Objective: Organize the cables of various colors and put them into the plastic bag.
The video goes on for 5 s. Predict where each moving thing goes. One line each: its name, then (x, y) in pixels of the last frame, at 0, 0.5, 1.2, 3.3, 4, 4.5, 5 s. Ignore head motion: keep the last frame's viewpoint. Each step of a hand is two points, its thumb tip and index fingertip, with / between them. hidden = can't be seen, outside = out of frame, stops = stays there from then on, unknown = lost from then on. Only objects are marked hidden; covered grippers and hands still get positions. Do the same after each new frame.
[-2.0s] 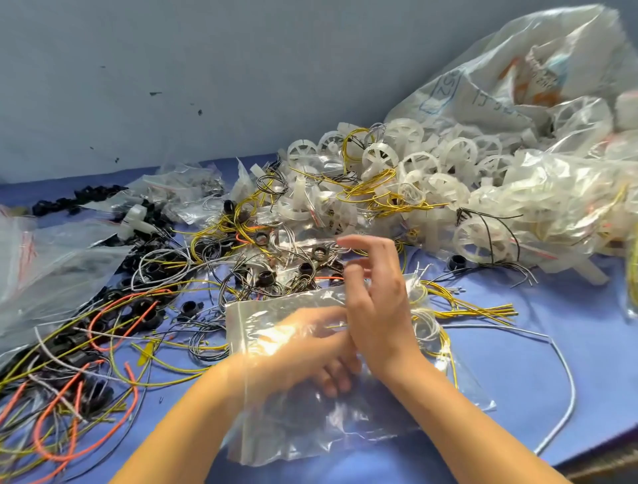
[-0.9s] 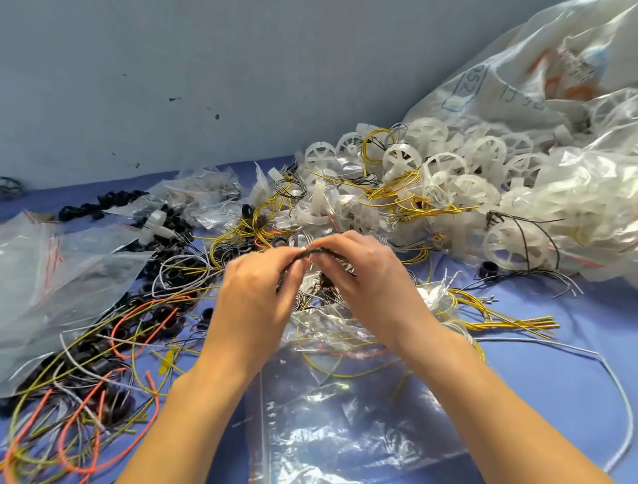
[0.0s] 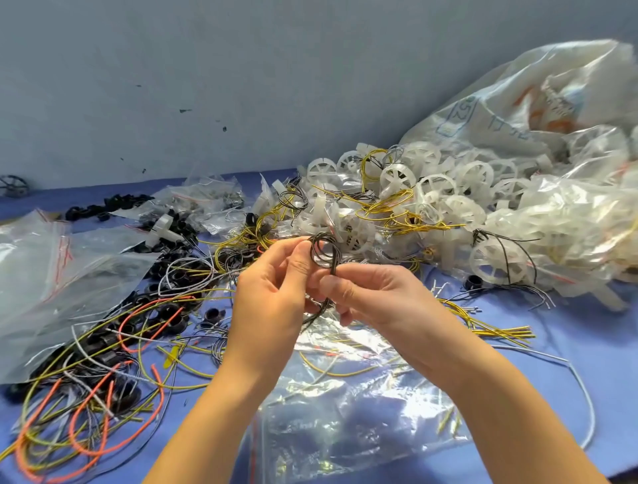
large clear zip bag: (359, 394) (359, 394) (370, 389) (385, 379) (370, 379) stops
black cable bundle: (324, 255) (322, 262) (186, 339) (461, 352) (443, 357) stops
white plastic wheel: (315, 217) (315, 217) (315, 217) (315, 217) (315, 217) (329, 210) (302, 219)
left hand: (308, 246)/(324, 253) (311, 302)/(317, 324) (185, 349)/(198, 374) (394, 361)/(400, 369) (289, 335)/(286, 361) (321, 206)/(325, 182) (286, 187)/(289, 193)
right hand: (321, 282)/(306, 284) (323, 270)/(318, 279) (266, 373)/(251, 379) (363, 282)/(336, 280) (383, 293)/(362, 298) (390, 262)/(371, 263) (396, 261)/(377, 259)

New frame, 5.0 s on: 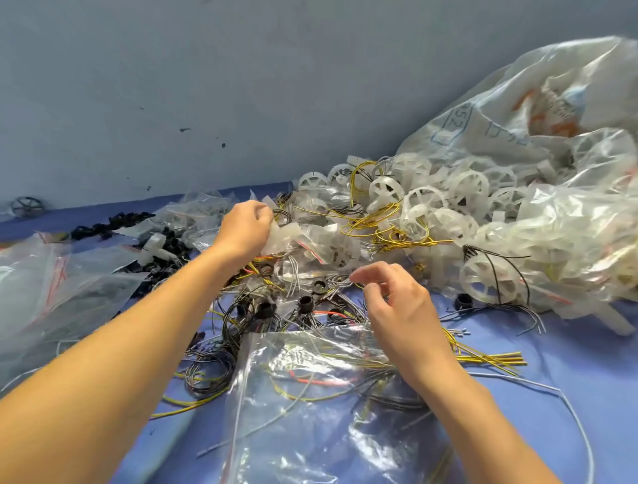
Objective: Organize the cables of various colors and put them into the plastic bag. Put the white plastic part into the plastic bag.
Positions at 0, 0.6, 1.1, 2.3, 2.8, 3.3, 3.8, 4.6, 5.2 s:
large clear zip bag: (339, 409) (360, 412) (340, 402) (334, 427) (335, 420) (331, 410) (333, 411) (333, 411) (321, 416)
white plastic wheel: (281, 237) (195, 330) (240, 364) hidden hidden (377, 374) stops
white plastic wheel: (344, 250) (344, 250) (344, 250) (344, 250) (344, 250) (344, 250) (331, 252) (305, 255) (265, 282)
left hand: (263, 206)/(269, 211) (181, 330)/(210, 321) (225, 357)/(240, 356) unknown
right hand: (370, 283)/(349, 281) (259, 394)/(220, 393) (271, 353)/(251, 355) (207, 398)/(189, 402) (304, 312)/(283, 312) (295, 301)/(274, 302) (359, 254)/(337, 245) (316, 246)/(315, 239) (220, 297)/(226, 253)

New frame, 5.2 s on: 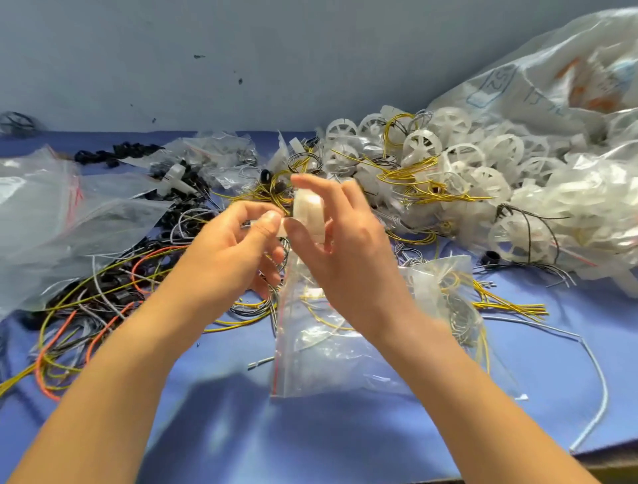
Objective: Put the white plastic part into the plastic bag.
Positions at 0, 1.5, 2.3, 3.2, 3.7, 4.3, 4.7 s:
large clear zip bag: (379, 334) (384, 321) (399, 323) (404, 329) (421, 310) (398, 311) (417, 318)
white plastic wheel: (307, 219) hidden (370, 303) hidden hidden (392, 303) (392, 303)
left hand: (277, 210)/(289, 214) (347, 293)/(350, 280) (355, 294)/(371, 300) unknown
right hand: (293, 214)/(300, 172) (317, 252)/(290, 240) (435, 279)/(404, 258) (317, 304)/(301, 295) (312, 295)/(291, 299) (417, 210)/(390, 195) (478, 214)/(457, 207)

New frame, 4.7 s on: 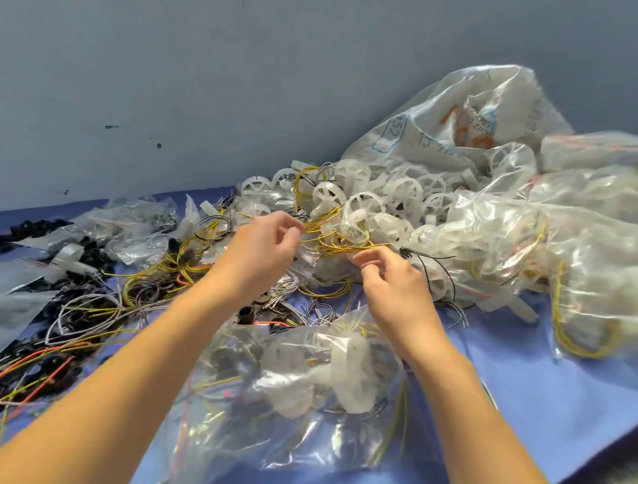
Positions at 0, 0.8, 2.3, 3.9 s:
left hand: (300, 224)/(308, 227) (299, 293)/(311, 294) (253, 334)/(254, 325) (59, 306)/(72, 329)
right hand: (371, 265)/(352, 260) (353, 294)/(339, 294) (274, 265)/(262, 265) (149, 468)/(139, 442)

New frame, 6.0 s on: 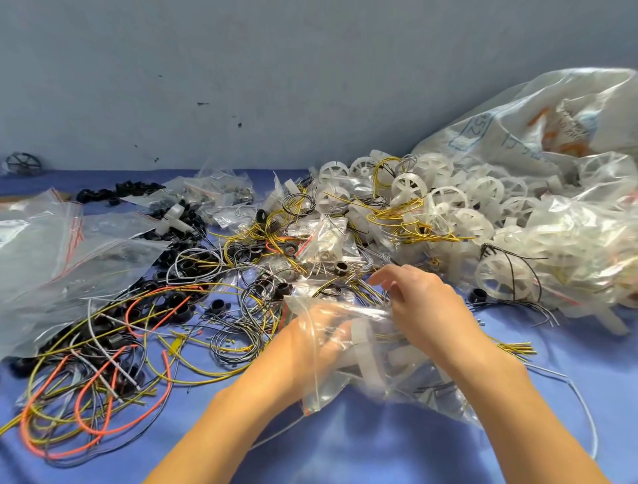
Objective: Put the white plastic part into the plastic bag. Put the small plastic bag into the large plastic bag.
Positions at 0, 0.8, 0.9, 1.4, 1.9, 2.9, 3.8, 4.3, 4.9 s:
large clear zip bag: (384, 359) (374, 356) (372, 357) (370, 364) stops
small zip bag of metal parts: (323, 240) (323, 240) (323, 240) (323, 240) (336, 229) (324, 246) (332, 238) (333, 251) (329, 263)
left hand: (337, 329)/(326, 312) (261, 289)/(287, 287) (264, 271)/(287, 265) (334, 252)/(344, 240) (320, 201)/(336, 192) (312, 226)/(327, 225) (307, 224)/(324, 224) (298, 235)/(322, 233) (328, 261)/(346, 252)
right hand: (396, 286)/(370, 279) (389, 272)/(370, 272) (386, 267)/(368, 267) (386, 253)/(367, 253) (400, 247)/(382, 247) (344, 223)/(330, 211) (373, 224)/(361, 223) (372, 226)/(358, 228) (340, 269)/(328, 263)

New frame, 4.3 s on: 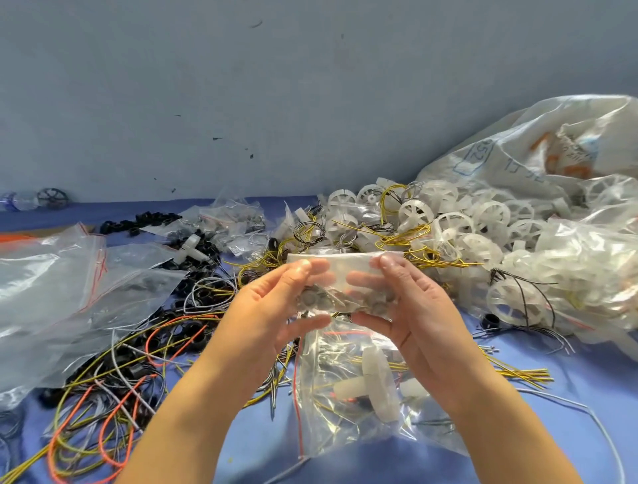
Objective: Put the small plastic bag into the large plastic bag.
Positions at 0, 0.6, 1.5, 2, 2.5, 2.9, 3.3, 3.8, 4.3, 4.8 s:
small zip bag of metal parts: (344, 282) (340, 294) (348, 300) (351, 299) (348, 290) (336, 290) (346, 283) (349, 289) (356, 298) (366, 304)
left hand: (311, 270)/(334, 266) (340, 293)/(357, 283) (339, 310)/(347, 299) (348, 314)/(350, 292) (354, 326)/(354, 303) (336, 299)/(343, 300) (346, 303)/(354, 303) (347, 303)/(355, 304) (343, 301)/(352, 294) (355, 313)/(358, 296)
right hand: (381, 259)/(368, 261) (351, 301)/(340, 295) (371, 298)/(353, 288) (366, 304)/(355, 299) (359, 310)/(355, 300) (350, 316)/(353, 298) (356, 309)/(357, 291) (360, 313)/(360, 289) (366, 313)/(364, 295) (369, 307)/(366, 287)

